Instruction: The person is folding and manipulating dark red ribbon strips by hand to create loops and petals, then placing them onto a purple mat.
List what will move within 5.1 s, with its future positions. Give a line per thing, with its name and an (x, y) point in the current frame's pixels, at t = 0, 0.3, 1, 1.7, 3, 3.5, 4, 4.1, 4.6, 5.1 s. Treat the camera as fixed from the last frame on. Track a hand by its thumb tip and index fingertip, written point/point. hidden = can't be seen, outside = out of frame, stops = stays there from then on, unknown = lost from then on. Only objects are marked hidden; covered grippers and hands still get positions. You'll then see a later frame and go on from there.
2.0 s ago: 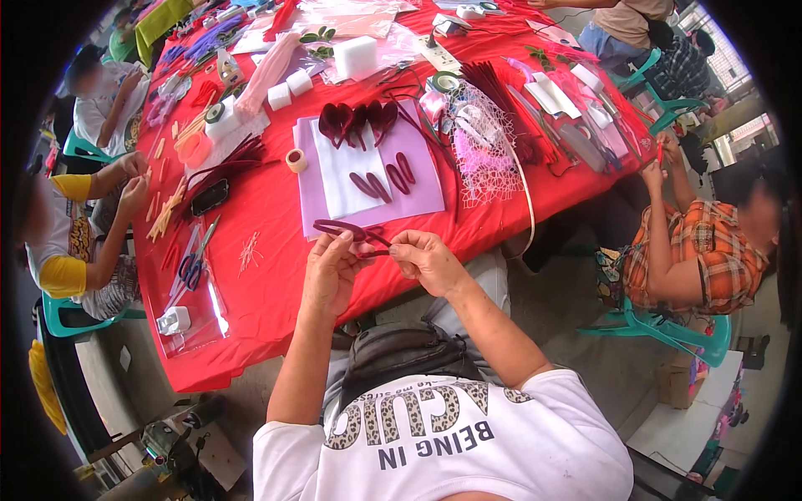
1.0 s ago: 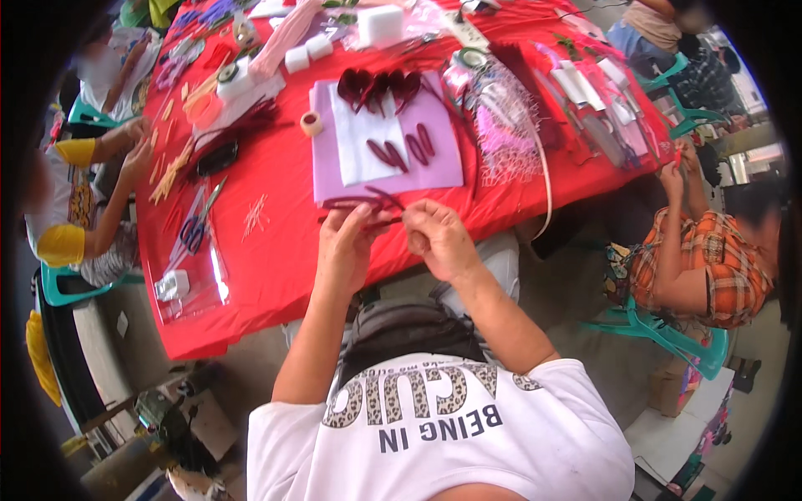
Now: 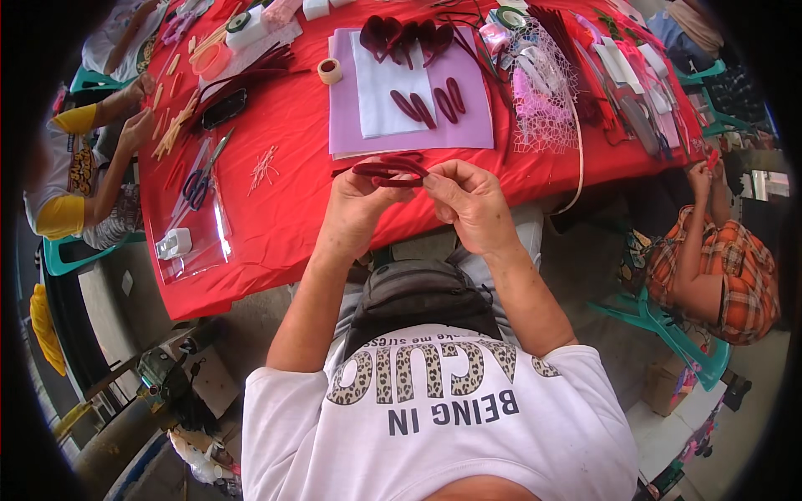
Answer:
bunch of dark red pipe cleaner loops: (395, 173) (396, 163) (379, 177) (379, 178) (380, 178) (381, 180) stops
left hand: (403, 185)/(408, 168) (410, 184)/(415, 172) (394, 184)/(400, 182) (391, 186)/(397, 187) (396, 184)/(398, 183) (399, 185)/(401, 186) stops
right hand: (433, 177)/(428, 180) (429, 173)/(426, 174) (418, 184)/(412, 191) (416, 186)/(412, 192) (414, 187)/(409, 190) (416, 189)/(416, 193) (416, 189)/(414, 192) stops

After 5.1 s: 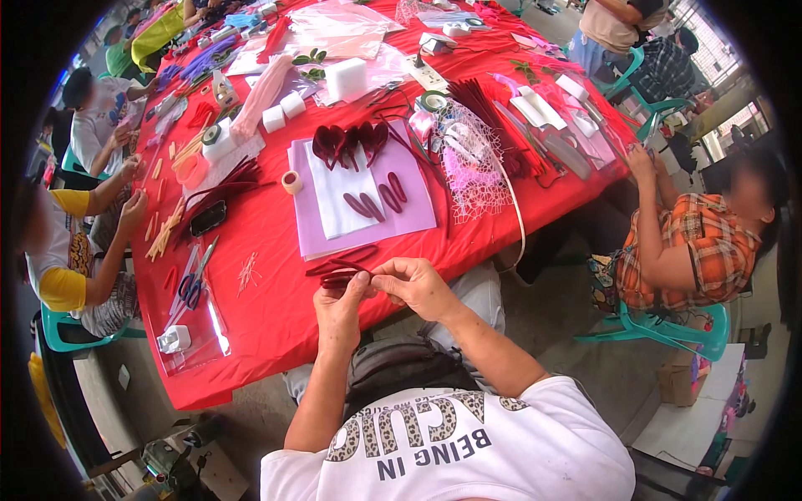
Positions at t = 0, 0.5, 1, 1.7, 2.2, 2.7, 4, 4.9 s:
bunch of dark red pipe cleaner loops: (346, 276) (359, 256) (368, 254) (369, 257) (371, 274) (371, 276) (398, 222) (374, 230)
dark red pipe cleaner loop: (357, 205) (357, 205) (357, 205) (357, 205) (357, 205) (357, 205) (358, 218) (346, 223)
left hand: (362, 275)/(364, 274) (367, 270)/(365, 270) (361, 260)/(362, 265) (363, 254)/(365, 253) (365, 259)/(367, 254) (360, 268)/(363, 257) (349, 221)/(352, 212) (344, 222)/(344, 218)
right hand: (376, 279)/(372, 282) (383, 264)/(382, 267) (390, 261)/(390, 263) (389, 267)/(388, 270) (387, 276)/(387, 279) (394, 279)/(394, 282) (419, 235)/(419, 237) (390, 241)/(389, 245)

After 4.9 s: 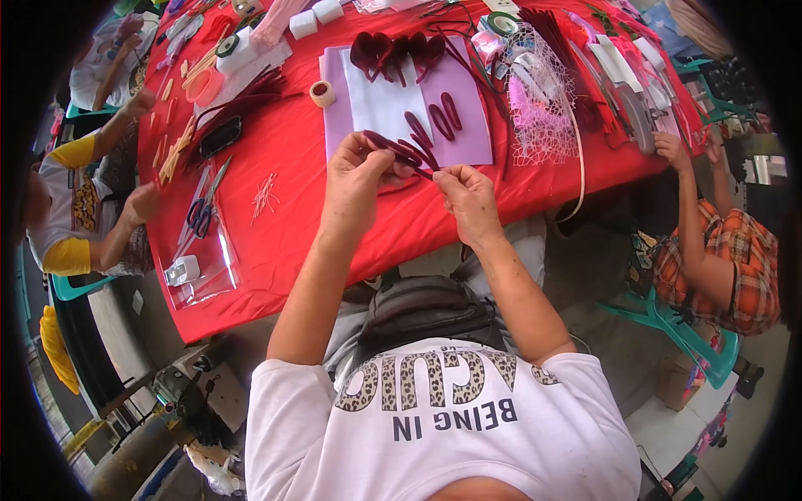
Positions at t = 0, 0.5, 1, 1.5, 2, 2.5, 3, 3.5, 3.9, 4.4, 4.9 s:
bunch of dark red pipe cleaner loops: (421, 158) (414, 194) (407, 196) (405, 196) (407, 197) (398, 205) (396, 207) (399, 205) (404, 200) (409, 174) (411, 175)
dark red pipe cleaner loop: (390, 148) (338, 146) (385, 188) (386, 188) (394, 192) (388, 200) (388, 203) (392, 204) (398, 198) (399, 175) (401, 176)
left hand: (386, 146)/(387, 141) (342, 147)/(341, 144) (390, 196)/(388, 183) (400, 201)/(396, 185) (390, 212)/(399, 185) (398, 216)/(404, 189) (401, 216)/(407, 179) (405, 215)/(411, 178) (414, 203)/(412, 169) (411, 195)/(413, 196) (413, 192)/(414, 190)
right hand: (438, 172)/(437, 178) (442, 208)/(441, 209) (431, 209)/(428, 210) (429, 207)/(427, 207) (431, 210)/(431, 211) (422, 215)/(422, 219) (422, 217)/(422, 221) (423, 216)/(424, 219) (431, 209)/(429, 211) (436, 191)/(433, 193) (438, 193)/(435, 197)

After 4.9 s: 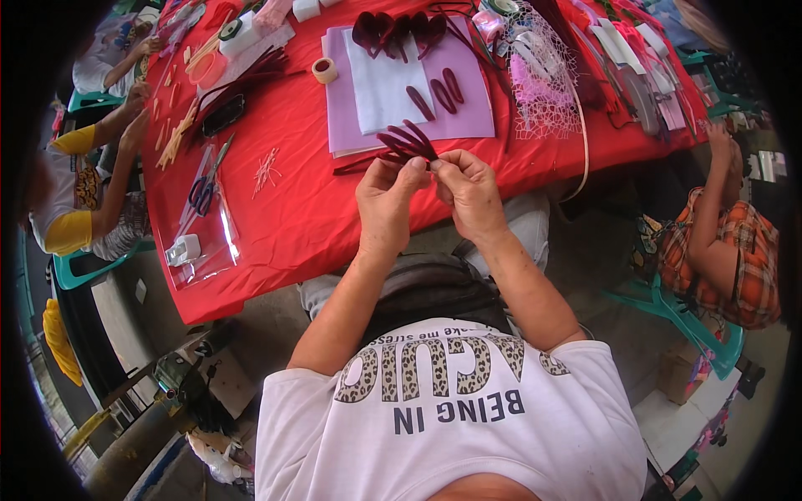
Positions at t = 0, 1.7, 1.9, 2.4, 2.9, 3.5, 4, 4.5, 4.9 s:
bunch of dark red pipe cleaner loops: (411, 144) (419, 150) (455, 149) (501, 160) (512, 157) (532, 117) (392, 157) (386, 273) (383, 287)
dark red pipe cleaner loop: (401, 144) (412, 152) (448, 149) (495, 161) (505, 157) (530, 116) (384, 159) (381, 271) (378, 284)
long dark red pipe cleaner: (472, 48) (472, 48) (472, 48) (472, 48) (480, 57) (486, 63) (362, 219) (359, 270) (364, 270)
left hand: (414, 159)/(414, 158) (374, 156)/(373, 154) (372, 147)/(369, 148) (466, 92)/(462, 87) (472, 48)/(460, 54) (427, 36)/(424, 41) (315, 190)/(329, 184) (343, 196)/(362, 183) (369, 209)/(380, 212)
right hand: (438, 162)/(435, 166) (446, 161)/(446, 165) (476, 165)/(476, 168) (518, 178)/(518, 179) (528, 178)/(528, 177) (537, 144)/(529, 134) (427, 174)/(421, 169) (425, 260)/(426, 254) (417, 272)/(416, 265)

